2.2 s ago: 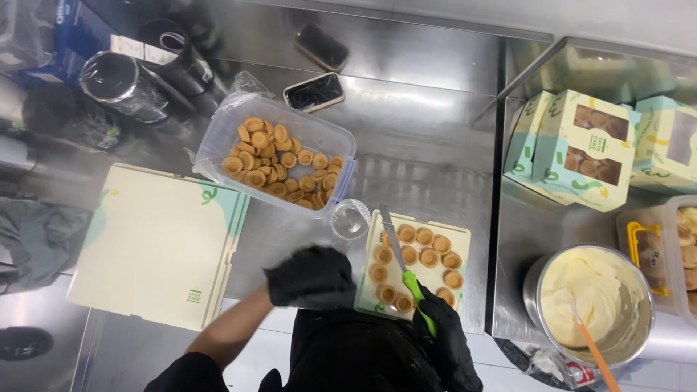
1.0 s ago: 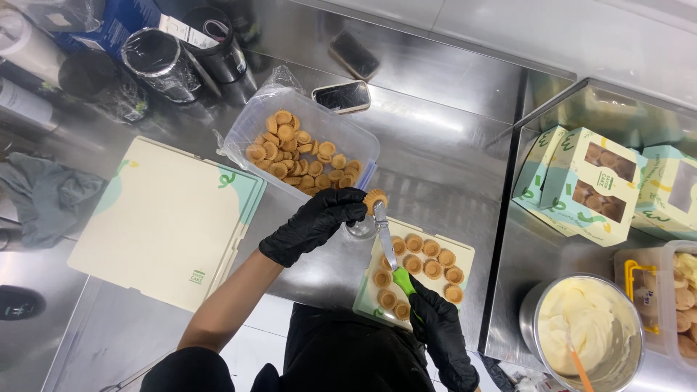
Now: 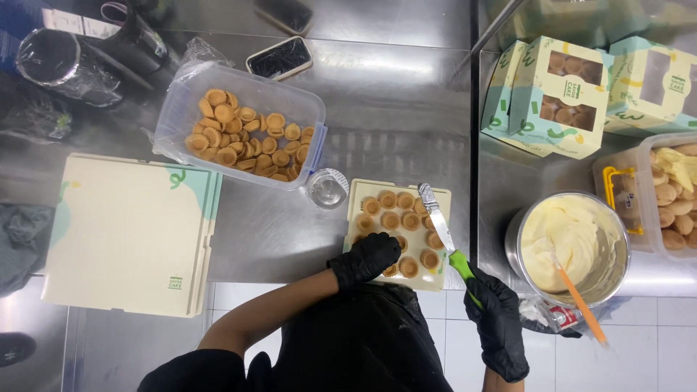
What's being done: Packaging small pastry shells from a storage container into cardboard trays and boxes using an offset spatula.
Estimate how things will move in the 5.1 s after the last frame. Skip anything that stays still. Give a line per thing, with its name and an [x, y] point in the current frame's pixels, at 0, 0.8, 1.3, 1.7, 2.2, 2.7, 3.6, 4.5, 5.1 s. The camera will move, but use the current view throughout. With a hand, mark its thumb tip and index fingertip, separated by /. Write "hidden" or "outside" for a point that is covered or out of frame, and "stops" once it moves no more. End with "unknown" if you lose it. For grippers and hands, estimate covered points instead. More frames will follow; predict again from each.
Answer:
offset spatula with green handle: [450, 248] [434, 246] [412, 240] [361, 219] [351, 210] [380, 215] [363, 218] [347, 181] [347, 181]
small round pastry shell: hidden hidden hidden hidden [318, 221] [314, 215] [322, 206] [366, 222] [392, 232]
left hand: [390, 258]/[390, 256] [385, 256]/[387, 250] [282, 144]/[270, 140] [275, 136]/[267, 132] [299, 232]/[308, 221] [312, 224]/[317, 213] [315, 220]/[322, 212] [409, 254]/[407, 248] [392, 237]/[391, 216]
right hand: [473, 284]/[467, 272] [457, 279]/[447, 266] [435, 273]/[429, 260] [375, 254]/[372, 224] [367, 207]/[369, 221] [403, 232]/[394, 224] [378, 249]/[378, 224] [438, 256]/[441, 240] [410, 233]/[409, 214]

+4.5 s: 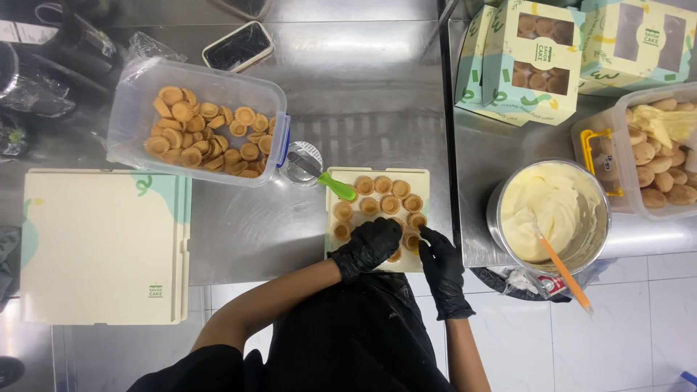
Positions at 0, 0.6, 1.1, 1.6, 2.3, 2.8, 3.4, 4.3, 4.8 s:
small round pastry shell: [345, 214] [372, 221] stops
left hand: [393, 243]/[391, 237] [374, 227]/[373, 206] [374, 222]/[374, 208] [358, 216]/[348, 188] [366, 210]/[350, 183] [375, 232]/[366, 195] [382, 259]/[376, 199] [381, 240]/[377, 181] [370, 228]/[364, 183]
right hand: [421, 244]/[423, 227] [393, 222]/[390, 202] [391, 224]/[390, 204] [424, 214]/[433, 194] [388, 221]/[407, 192] [373, 222]/[389, 195] [376, 233]/[386, 199] [376, 223]/[385, 184] [422, 203]/[436, 177]

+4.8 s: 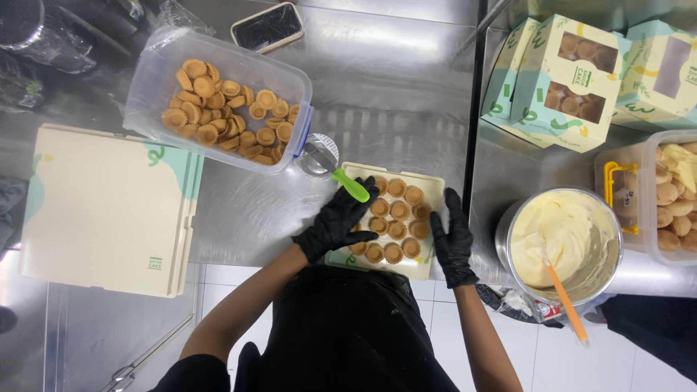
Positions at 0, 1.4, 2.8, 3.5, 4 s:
left hand: [376, 235]/[376, 190] [323, 212]/[318, 189] [324, 214]/[317, 191] [331, 217]/[326, 192] [380, 230]/[383, 210]
right hand: [432, 217]/[450, 193] [374, 258]/[400, 198] [376, 209]/[382, 181] [398, 232]/[405, 200] [395, 232]/[396, 212]

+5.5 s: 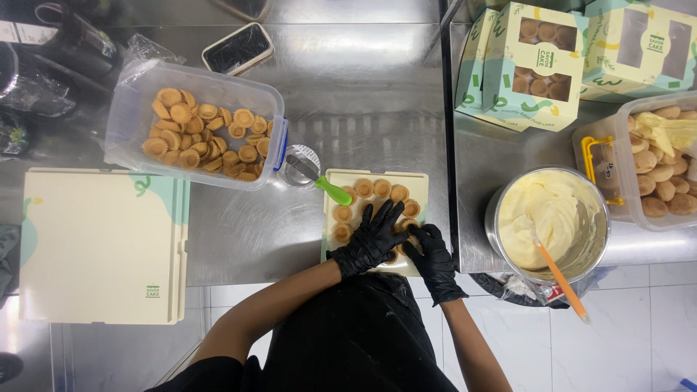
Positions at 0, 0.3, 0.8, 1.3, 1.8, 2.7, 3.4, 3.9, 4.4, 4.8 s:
small cardboard tray of pastry shells: [376, 222] [376, 222] [376, 222] [376, 222] [376, 222] [376, 222] [375, 221] [418, 201] [551, 86] [532, 83]
small round pastry shell: hidden hidden [387, 230] [387, 230] [387, 230] hidden [386, 229] [418, 204] [564, 93] [554, 87]
small round pastry shell: [365, 228] [365, 228] [365, 228] [365, 228] [365, 228] hidden [365, 225] [395, 198] [543, 101] [534, 84]
left hand: [394, 258]/[406, 236] [394, 259]/[412, 226] [390, 254]/[380, 204] [393, 255]/[388, 205] [342, 229]/[325, 196] [372, 259]/[368, 206] [333, 263]/[328, 236] [344, 247]/[348, 227] [327, 250]/[337, 242] [292, 261]/[302, 251]
right hand: [404, 247]/[411, 228] [404, 245]/[411, 227] [407, 249]/[419, 225] [411, 261]/[426, 242] [401, 259]/[414, 240] [369, 238]/[391, 205] [418, 261]/[424, 248] [440, 249]/[449, 228] [541, 139]/[533, 132] [468, 140]/[461, 133]

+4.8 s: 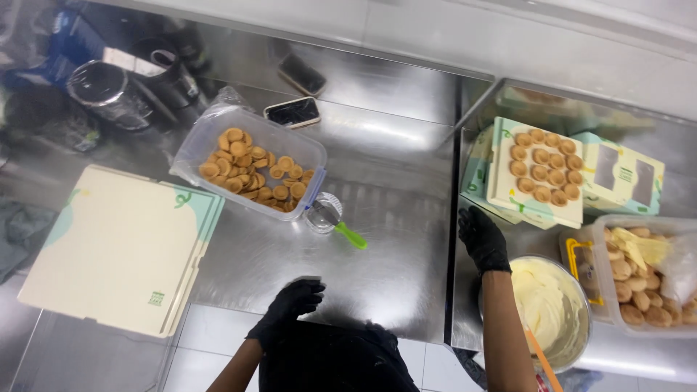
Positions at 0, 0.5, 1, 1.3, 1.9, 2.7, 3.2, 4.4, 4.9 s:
offset spatula with green handle: [339, 224] [339, 224] [339, 224] [349, 227] [411, 236] [465, 252] [461, 253] [469, 281] [491, 313]
large cream cardboard tray: [122, 249] [122, 247] [154, 268] [192, 321] [282, 310] [357, 255] stops
clear plastic container of pastry shells with blue clip: [251, 161] [251, 161] [251, 161] [251, 161] [251, 161] [251, 161] [218, 179] [220, 224] [220, 224]
small clear plastic cup: [323, 212] [323, 212] [323, 212] [331, 216] [386, 228] [451, 238] [453, 238] [460, 266] [460, 266]
small round pastry shell: hidden hidden hidden hidden hidden hidden hidden [335, 206] [399, 257]
left hand: [308, 287]/[318, 280] [116, 318]/[139, 338] [130, 367]/[115, 355] [92, 380]/[96, 378] [209, 269]/[212, 247] [307, 228]/[311, 207] [260, 202]/[259, 199] [330, 218]/[331, 205] [388, 262]/[392, 259]
right hand: [480, 214]/[473, 208] [391, 260]/[379, 260] [346, 260]/[337, 249] [336, 229]/[348, 216] [404, 242]/[409, 219] [479, 275]/[481, 259] [464, 280]/[472, 258] [487, 298]/[478, 295] [501, 348]/[489, 340]

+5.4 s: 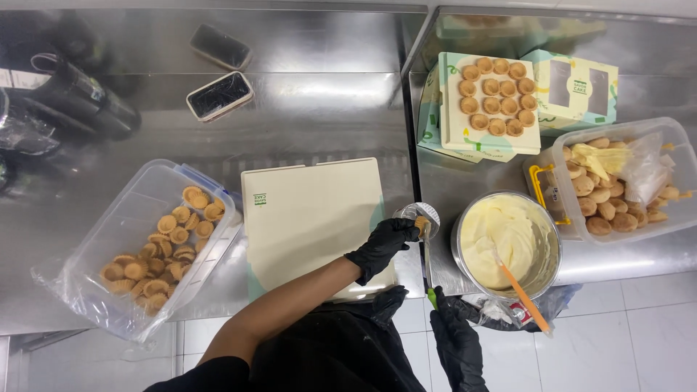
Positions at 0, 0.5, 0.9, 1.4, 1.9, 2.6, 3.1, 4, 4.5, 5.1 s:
offset spatula with green handle: [430, 283] [413, 280] [343, 277] [279, 287] [279, 287] [279, 287] [279, 287] [279, 287] [279, 287] hidden
large cream cardboard tray: [318, 229] [318, 229] [318, 229] [318, 229] [298, 233] [288, 218] [288, 227] [278, 236] stops
clear plastic container of pastry shells with blue clip: [150, 248] [150, 248] [150, 248] [150, 248] [80, 243] [31, 237] stops
small round pastry shell: [421, 225] [427, 235] [356, 234] [238, 246] [200, 227] [201, 201] [269, 307] [218, 176] stops
left hand: [415, 230]/[417, 230] [414, 241]/[419, 239] [348, 247]/[356, 241] [232, 261]/[234, 246] [192, 241]/[175, 216] [188, 205]/[202, 198] [261, 311]/[268, 300] [218, 185]/[217, 178] [234, 191]/[223, 176] [62, 187]/[56, 184]
right hand: [434, 315]/[442, 291] [440, 299]/[447, 276] [455, 276]/[447, 258] [408, 301]/[412, 281] [352, 279]/[375, 252] [328, 256]/[339, 254] [324, 190]/[341, 149] [304, 267]/[303, 234] [319, 278]/[322, 247] [375, 226]/[390, 194]

